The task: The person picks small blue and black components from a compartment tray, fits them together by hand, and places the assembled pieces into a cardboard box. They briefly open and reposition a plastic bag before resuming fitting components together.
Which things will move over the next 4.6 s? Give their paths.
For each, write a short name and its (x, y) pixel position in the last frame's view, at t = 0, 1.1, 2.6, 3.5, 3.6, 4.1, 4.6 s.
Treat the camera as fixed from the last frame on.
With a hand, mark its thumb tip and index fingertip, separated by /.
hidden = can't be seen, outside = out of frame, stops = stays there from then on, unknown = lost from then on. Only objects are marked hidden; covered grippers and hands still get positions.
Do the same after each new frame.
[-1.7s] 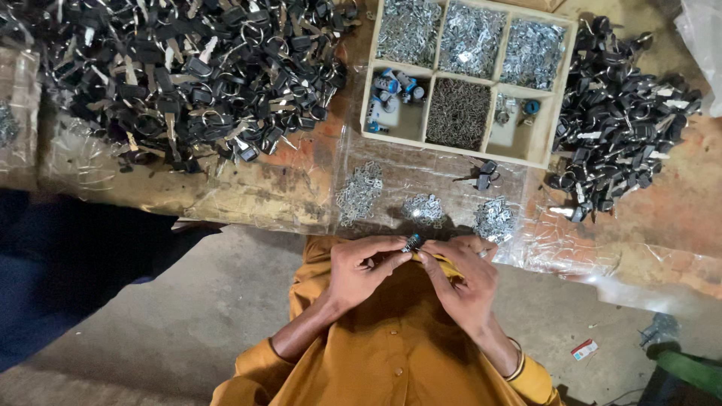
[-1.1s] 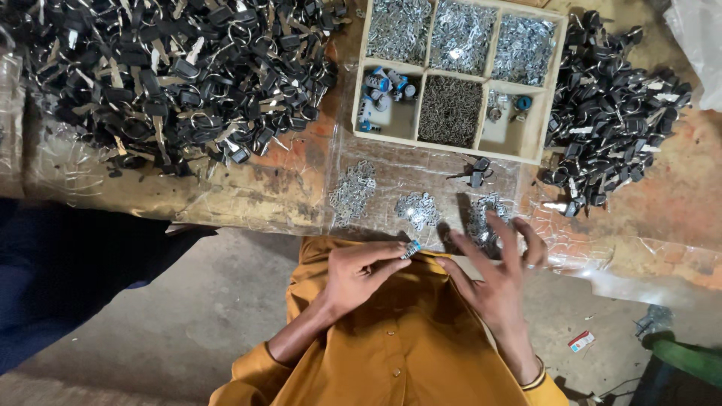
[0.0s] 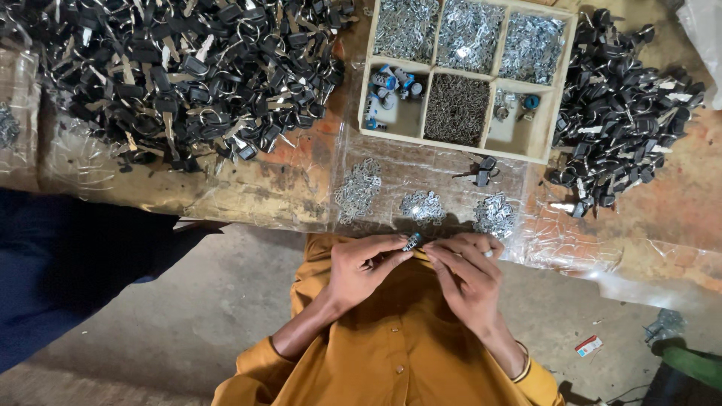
small lock cylinder with blue cap: (412, 241) (413, 243) (419, 261) (408, 251) (396, 244) (395, 228) (403, 238)
black-headed keys on a ring: (482, 171) (482, 171) (482, 171) (482, 171) (481, 181) (477, 229) (452, 247)
left hand: (404, 255)/(401, 240) (405, 256)/(402, 242) (413, 267)/(412, 256) (397, 250)/(365, 249) (384, 242)/(354, 242) (387, 218)/(371, 211) (389, 212)/(377, 201)
right hand: (432, 257)/(431, 249) (454, 258)/(475, 230) (426, 275)/(425, 254) (444, 280)/(436, 249) (481, 228)/(486, 203) (477, 269)/(492, 259) (454, 277)/(453, 265)

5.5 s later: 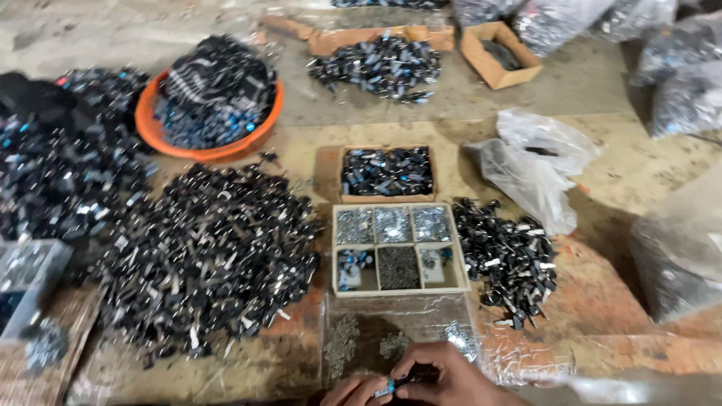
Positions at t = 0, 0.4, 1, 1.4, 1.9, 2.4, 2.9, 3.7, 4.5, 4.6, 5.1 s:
small lock cylinder with blue cap: (385, 389) (431, 143) hidden hidden hidden hidden hidden hidden hidden hidden hidden
black-headed keys on a ring: (417, 376) (435, 162) hidden hidden hidden hidden hidden hidden hidden hidden hidden
black-headed keys on a ring: hidden hidden hidden hidden (519, 281) (485, 287) (432, 300) stops
left hand: (383, 394)/(382, 380) (368, 382)/(357, 378) (338, 337)/(337, 328) (360, 268)/(360, 251) (365, 268)/(363, 257) (379, 259)/(378, 250) (379, 262)/(380, 248) (382, 265)/(381, 250) stops
right hand: (400, 394)/(400, 381) (439, 168)/(437, 162) (482, 275)/(476, 252) (481, 288)/(479, 264) (508, 276)/(511, 272) (483, 283)/(498, 290) (424, 309)/(427, 294) (401, 265)/(403, 257) (401, 249)/(400, 250) (398, 250)/(394, 252) (395, 254)/(391, 251)

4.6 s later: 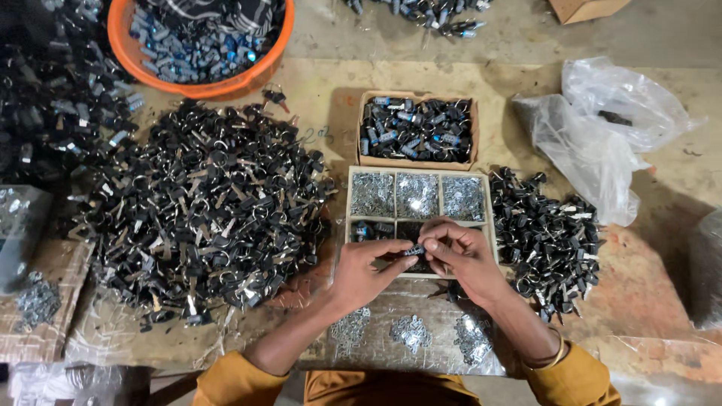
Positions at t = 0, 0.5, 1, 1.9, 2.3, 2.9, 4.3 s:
left hand: (411, 261)/(408, 243) (409, 262)/(405, 245) (407, 262)/(404, 245) (405, 258)/(401, 243) (406, 261)/(401, 244) stops
right hand: (429, 243)/(424, 245) (425, 245)/(419, 242) (424, 246)/(418, 243) (430, 238)/(426, 230) (419, 246)/(412, 241) (423, 246)/(418, 231) (410, 253)/(404, 248)

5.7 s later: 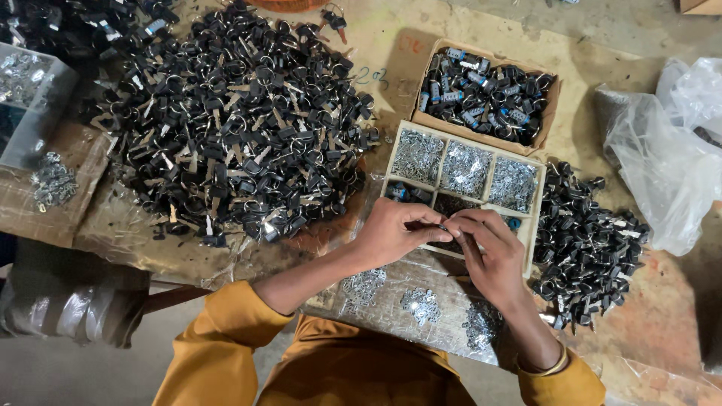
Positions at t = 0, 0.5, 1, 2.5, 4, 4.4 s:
right hand: (453, 229)/(451, 219) (455, 232)/(451, 221) (462, 224)/(460, 213) (460, 229)/(454, 220) (474, 225)/(474, 216) (470, 229)/(469, 218)

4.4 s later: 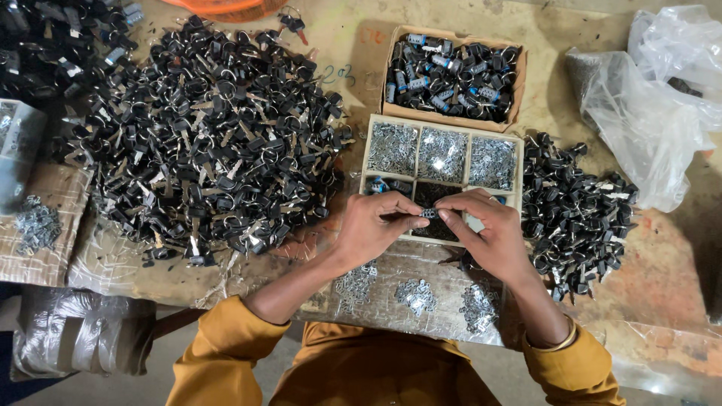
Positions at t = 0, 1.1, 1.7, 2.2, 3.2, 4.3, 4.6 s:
small lock cylinder with blue cap: (428, 213) (429, 212) (438, 214) (393, 312) (358, 329) (403, 333) (407, 332)
left hand: (424, 221)/(417, 210) (420, 220)/(418, 210) (428, 225)/(426, 213) (385, 322)/(381, 305) (353, 340)/(349, 325) (398, 345)/(395, 332) (402, 344)/(398, 329)
right hand: (444, 216)/(441, 204) (535, 209)/(529, 218) (684, 309)/(668, 304) (479, 283)/(482, 265) (390, 348)/(393, 340) (416, 344)/(415, 333) (452, 336)/(460, 321)

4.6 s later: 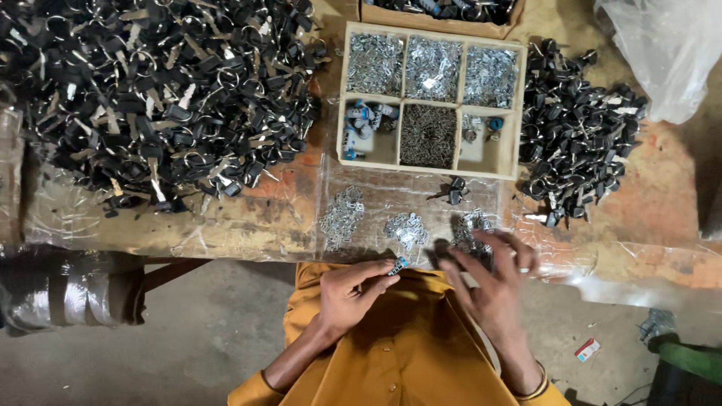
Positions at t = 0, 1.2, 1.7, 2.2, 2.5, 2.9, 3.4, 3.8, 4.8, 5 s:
small lock cylinder with blue cap: (397, 266) (394, 261) (397, 262) (399, 266) (397, 272) (388, 260) (390, 262) (374, 263) (380, 261) (380, 261)
left hand: (392, 278)/(387, 263) (390, 276)/(385, 259) (391, 279)/(387, 261) (392, 280)/(390, 268) (392, 285)/(387, 271) (384, 274)/(381, 259) (383, 276)/(380, 262) (364, 279)/(362, 267) (377, 274)/(371, 259) (376, 275)/(371, 261)
right hand: (444, 267)/(453, 251) (449, 276)/(456, 258) (437, 275)/(437, 269) (408, 278)/(417, 264) (431, 284)/(437, 262) (432, 282)/(430, 274) (400, 274)/(408, 262) (382, 280)/(378, 267) (399, 275)/(395, 264) (391, 274)/(398, 253)

